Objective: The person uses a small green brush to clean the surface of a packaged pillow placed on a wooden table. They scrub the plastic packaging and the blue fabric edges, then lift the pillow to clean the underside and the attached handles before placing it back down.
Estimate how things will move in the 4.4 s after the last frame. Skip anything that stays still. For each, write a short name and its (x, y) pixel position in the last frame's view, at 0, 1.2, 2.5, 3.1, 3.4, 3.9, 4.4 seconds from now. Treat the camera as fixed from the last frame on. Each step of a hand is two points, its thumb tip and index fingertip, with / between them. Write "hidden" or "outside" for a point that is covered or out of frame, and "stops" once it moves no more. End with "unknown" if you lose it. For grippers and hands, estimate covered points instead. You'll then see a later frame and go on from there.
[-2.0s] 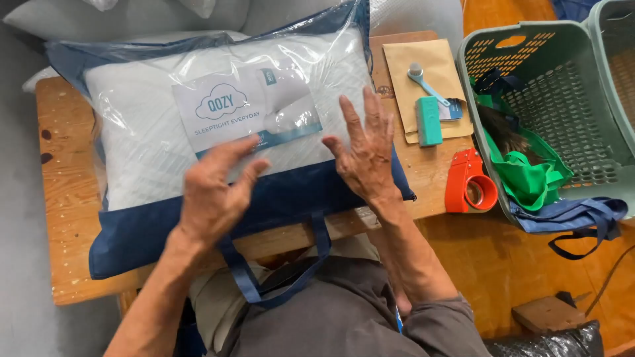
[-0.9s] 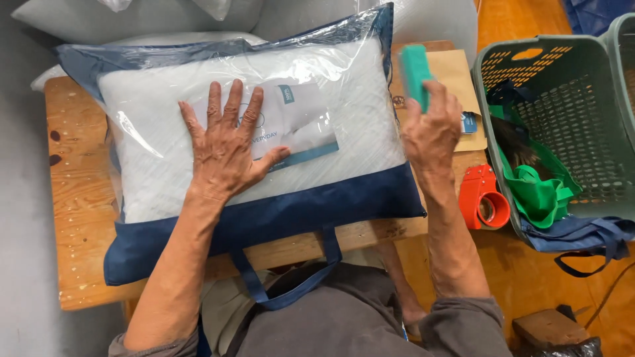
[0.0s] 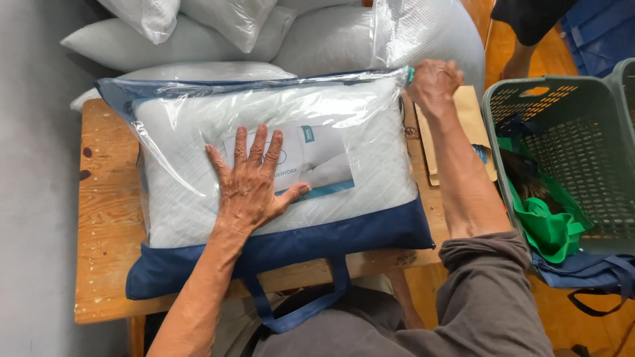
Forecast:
small green brush: (411, 75) (394, 78) (403, 98) (353, 116) (404, 125) (306, 153) (406, 137)
pillow in clear and navy bag: (276, 180) (280, 174) (280, 174) (285, 169) (279, 173) (287, 171) (279, 170)
left hand: (308, 189)/(278, 131) (309, 182)/(279, 125) (307, 178)/(277, 122) (300, 187)/(261, 116) (301, 185)/(263, 116) (292, 205)/(255, 114) (296, 207)/(268, 120)
right hand: (416, 74)/(412, 85) (399, 96)/(396, 82) (397, 114)/(403, 101) (344, 136)/(347, 117) (395, 139)/(398, 134) (298, 182)/(291, 154) (394, 148)/(403, 136)

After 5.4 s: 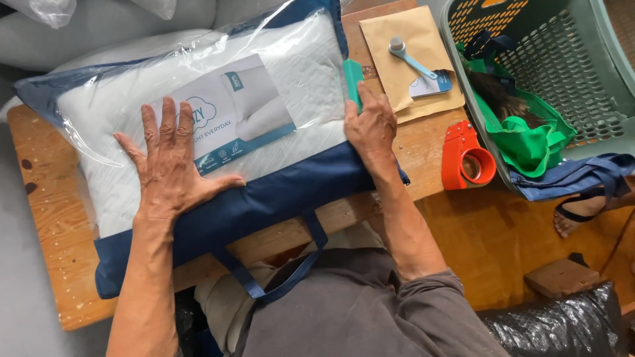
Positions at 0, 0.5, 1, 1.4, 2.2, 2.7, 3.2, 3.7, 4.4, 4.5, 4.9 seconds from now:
small green brush: (353, 83) (276, 101) (344, 90) (380, 93) (360, 109) (338, 119) (333, 144) (390, 120) (245, 205) (234, 205) (371, 170)
left hand: (243, 184)/(186, 107) (243, 192)/(184, 106) (244, 192)/(184, 106) (246, 195)/(182, 106) (247, 212)/(189, 128) (247, 215)/(186, 123) (243, 217)/(188, 126) (245, 219)/(191, 129) (256, 223)/(210, 148) (246, 217)/(207, 150) (254, 230)/(207, 150)
right hand: (351, 101)/(361, 82) (281, 135)/(289, 99) (343, 111)/(353, 85) (378, 112)/(393, 87) (359, 127)/(372, 101) (336, 149)/(365, 116) (334, 170)/(350, 146) (387, 140)/(397, 121) (257, 224)/(257, 186) (251, 218)/(229, 203) (355, 185)/(394, 152)

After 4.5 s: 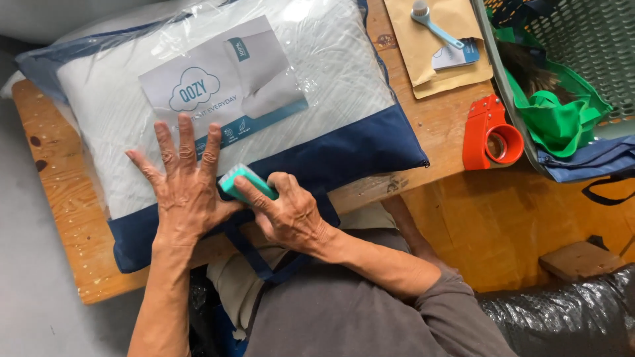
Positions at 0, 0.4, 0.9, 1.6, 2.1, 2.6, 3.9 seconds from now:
small green brush: (246, 185) (390, 152) (371, 161) (395, 151) (407, 145) (398, 142) (250, 225)
left hand: (258, 198)/(217, 127) (266, 212)/(218, 127) (263, 214)/(216, 130) (282, 175)/(225, 110) (284, 180)/(227, 116) (284, 179)/(228, 115) (242, 141)/(221, 96)
right hand: (263, 200)/(241, 184) (371, 166)/(416, 131) (361, 176)/(383, 144) (384, 167)/(419, 122) (406, 157)/(407, 131) (381, 160)/(419, 129) (280, 229)/(252, 207)

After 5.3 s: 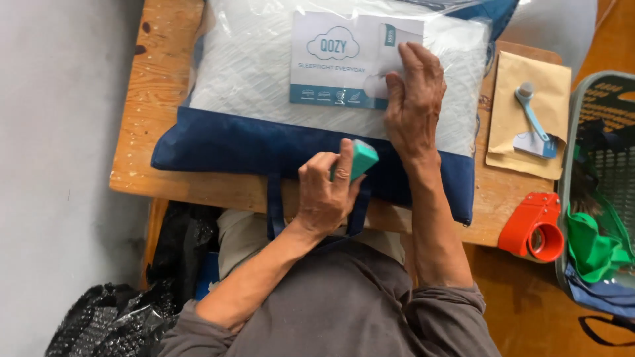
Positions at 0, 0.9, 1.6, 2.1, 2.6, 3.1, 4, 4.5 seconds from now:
small green brush: (358, 161) (330, 163) (173, 102) (161, 114) (333, 108) (192, 100) (209, 45) (305, 39)
left hand: (365, 173)/(349, 144) (335, 174)/(315, 147) (188, 107)/(141, 81) (173, 115)/(129, 95) (342, 124)/(332, 92) (195, 99)/(183, 93) (221, 52)/(190, 23) (311, 46)/(289, 1)
right hand: (394, 73)/(400, 45) (375, 83)/(385, 52) (382, 79)/(388, 53) (384, 79)/(382, 55) (408, 62)/(405, 53) (402, 69)/(401, 50) (412, 71)/(410, 52) (417, 73)/(413, 55)

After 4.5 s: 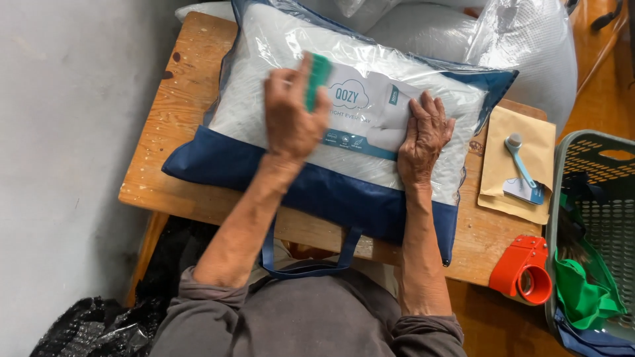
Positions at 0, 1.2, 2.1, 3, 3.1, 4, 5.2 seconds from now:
small green brush: (316, 81) (386, 93) (211, 34) (240, 22) (222, 9) outside (359, 24)
left hand: (321, 87)/(305, 49) (388, 112)/(389, 73) (208, 37)/(210, 46) (236, 29)/(237, 40) (223, 16)/(218, 21) outside (360, 28)/(363, 22)

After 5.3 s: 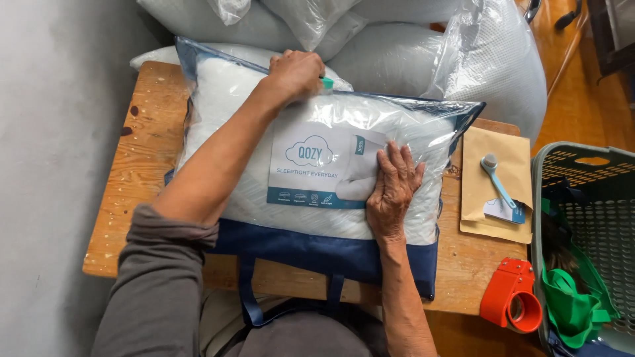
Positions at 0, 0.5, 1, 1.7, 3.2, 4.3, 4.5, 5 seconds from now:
small green brush: (324, 83) (271, 64) (193, 84) (180, 172) (285, 340) (262, 249) (229, 248) (237, 251)
pillow in clear and navy bag: (314, 174) (315, 175) (310, 174) (313, 175) (297, 201) (299, 189) (299, 193) (297, 204)
left hand: (320, 87)/(316, 91) (275, 67)/(266, 66) (198, 94)/(182, 69) (187, 177)/(187, 161) outside/(276, 314) (254, 251)/(253, 244) (256, 262)/(253, 248) (252, 285)/(250, 251)
right hand: (383, 169)/(378, 152) (382, 170)/(378, 153) (383, 167)/(377, 152) (379, 166)/(375, 151) outside/(269, 320) (271, 261)/(268, 240) (237, 261)/(226, 242) (244, 265)/(239, 244)

